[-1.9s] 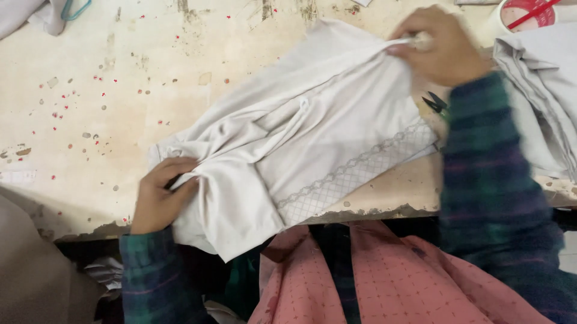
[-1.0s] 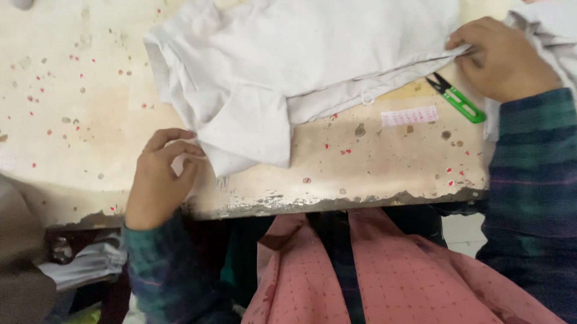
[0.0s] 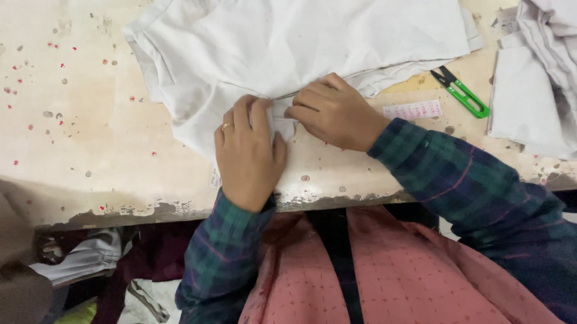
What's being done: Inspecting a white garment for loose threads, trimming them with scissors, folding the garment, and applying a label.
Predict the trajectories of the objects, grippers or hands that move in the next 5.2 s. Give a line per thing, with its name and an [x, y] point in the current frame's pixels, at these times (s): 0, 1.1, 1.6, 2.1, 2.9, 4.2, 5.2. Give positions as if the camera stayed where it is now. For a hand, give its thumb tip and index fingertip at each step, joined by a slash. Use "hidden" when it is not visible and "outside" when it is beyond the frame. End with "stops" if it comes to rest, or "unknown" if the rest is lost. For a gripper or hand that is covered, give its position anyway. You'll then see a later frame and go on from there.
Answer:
white embroidered shirt: [288, 54] [286, 70] [304, 103] [313, 98] [312, 101] [302, 89] [327, 110]
left hand: [274, 140]/[268, 104] [238, 142]/[233, 141] [204, 163]/[202, 168] [209, 168]/[202, 167] [206, 171]/[202, 172] [233, 231]/[237, 210] [186, 208]/[188, 193]
right hand: [294, 117]/[293, 115] [382, 104]/[369, 103] [463, 151]/[442, 140] [477, 141]/[506, 125] [486, 122]/[489, 119] [555, 25]/[551, 18] [301, 201]/[297, 155]

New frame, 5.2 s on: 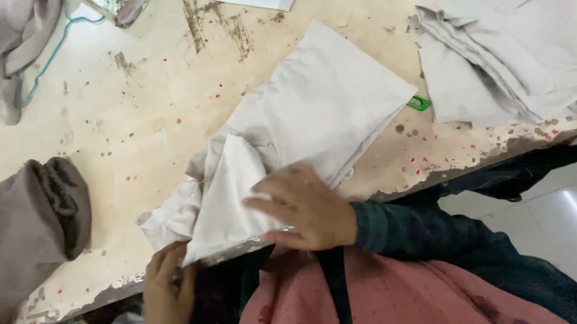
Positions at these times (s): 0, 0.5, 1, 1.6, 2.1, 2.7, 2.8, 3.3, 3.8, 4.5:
white embroidered shirt: [284, 144] [291, 147] [240, 128] [249, 123] [236, 122] [221, 118] stops
roll of white masking tape: hidden hidden hidden [323, 48] [322, 48] [288, 97] [287, 100] [283, 102] [272, 96] [275, 108]
red pen: hidden hidden hidden [291, 38] [356, 4] stops
left hand: [188, 262]/[187, 248] [335, 115]/[349, 98] [278, 142]/[264, 103] [287, 134]/[245, 99] [299, 130]/[271, 93] [286, 138]/[245, 80] [288, 136]/[250, 82] [301, 135]/[260, 87] [294, 132]/[287, 105] [301, 139]/[290, 107]
right hand: [269, 231]/[256, 192] [311, 222]/[304, 200] unknown

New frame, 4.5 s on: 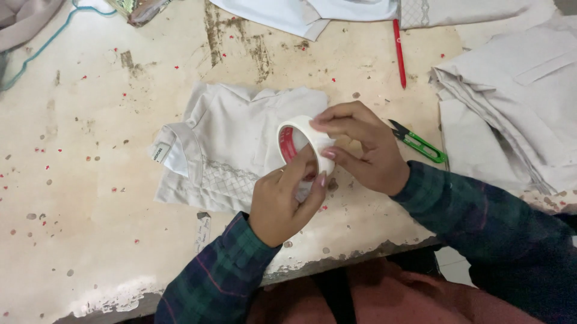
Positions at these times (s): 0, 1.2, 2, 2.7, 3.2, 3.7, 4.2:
roll of white masking tape: [306, 148] [294, 144] [347, 64] [364, 90] stops
red pen: [399, 53] [399, 53] [399, 53] [399, 53] [399, 53] [403, 49] [304, 126]
strip of masking tape (label): hidden [351, 162] [426, 60] [307, 156] [303, 149] [299, 153] [299, 153]
left hand: [323, 181]/[317, 147] [322, 169]/[311, 142] [336, 92]/[346, 56] [317, 189]/[286, 141] [312, 191]/[310, 165] [295, 154]/[301, 146] [298, 165]/[301, 144]
right hand: [323, 144]/[318, 124] [317, 150]/[318, 148] [398, 62]/[402, 58] [297, 168]/[300, 154] [309, 120]/[324, 102] [414, 63]/[424, 64] [289, 139]/[287, 138]

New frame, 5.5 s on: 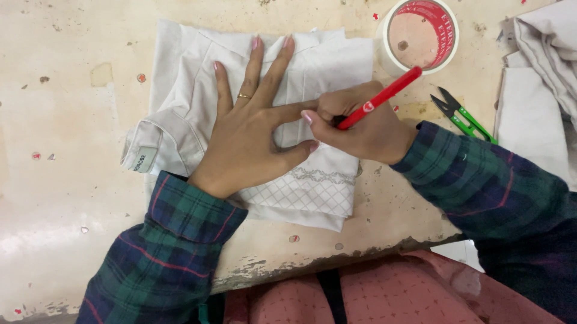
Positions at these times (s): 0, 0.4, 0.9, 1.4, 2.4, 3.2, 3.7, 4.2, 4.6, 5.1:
red pen: [371, 103] [372, 108] [372, 110] [375, 110] [380, 94] [373, 89] [370, 95] [377, 81] [377, 82] [387, 85]
right hand: [306, 118]/[340, 135] [307, 117]/[343, 131] [307, 114]/[341, 132] [309, 108]/[345, 126] [306, 104]/[344, 124] [306, 98]/[344, 118] [307, 93]/[345, 113] [308, 89]/[348, 110] [309, 86]/[346, 110] [314, 99]/[348, 122]

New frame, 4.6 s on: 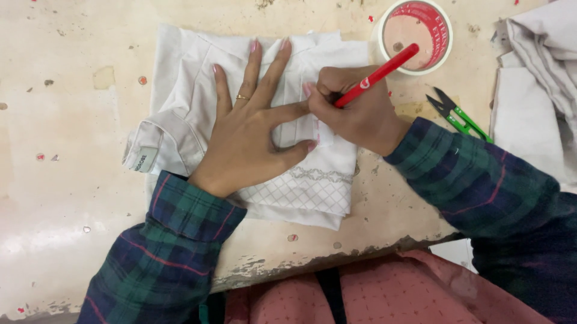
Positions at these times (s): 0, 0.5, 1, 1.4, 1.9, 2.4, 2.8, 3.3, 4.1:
red pen: [368, 81] [376, 84] [364, 98] [363, 109] [368, 98] [368, 100] [393, 69] [405, 21] outside
left hand: [313, 146]/[320, 118] [312, 146]/[319, 115] [312, 146]/[321, 114] [312, 145]/[321, 117] [313, 147]/[318, 119] [313, 146]/[318, 117] [313, 146]/[324, 107] [317, 147]/[329, 104] [106, 176]/[88, 128]
right hand: [305, 88]/[342, 110] [310, 100]/[344, 122] [304, 118]/[346, 130] [305, 115]/[341, 131] [308, 111]/[344, 129] [308, 106]/[347, 124] [326, 83]/[351, 105] [392, 23]/[421, 16] [437, 19]/[445, 13]

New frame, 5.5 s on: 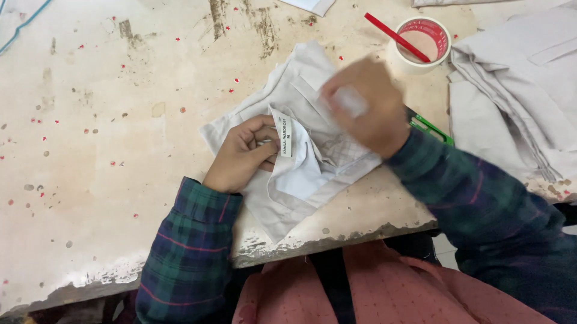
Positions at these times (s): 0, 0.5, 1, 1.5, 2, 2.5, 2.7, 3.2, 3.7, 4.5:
strip of masking tape (label): [351, 101] [298, 151] [294, 151] [297, 147] [300, 149] [300, 152] [308, 153] [310, 159] [312, 157] [316, 162]
left hand: [278, 146]/[285, 127] [274, 143]/[282, 125] [274, 138]/[280, 120] [276, 137]/[284, 119] [288, 144]/[292, 116] [286, 143]/[288, 117] [291, 147]/[290, 118] [297, 150]/[303, 129] [296, 152]/[300, 132] [296, 157]/[303, 136]
right hand: [324, 94]/[332, 94] [288, 147]/[292, 148] [292, 141]/[284, 140] [297, 137]/[298, 121] [296, 137]/[309, 116] [295, 142]/[305, 123] [296, 129]/[298, 117] [291, 133]/[293, 135] [314, 136]/[300, 137] [314, 145]/[304, 156]

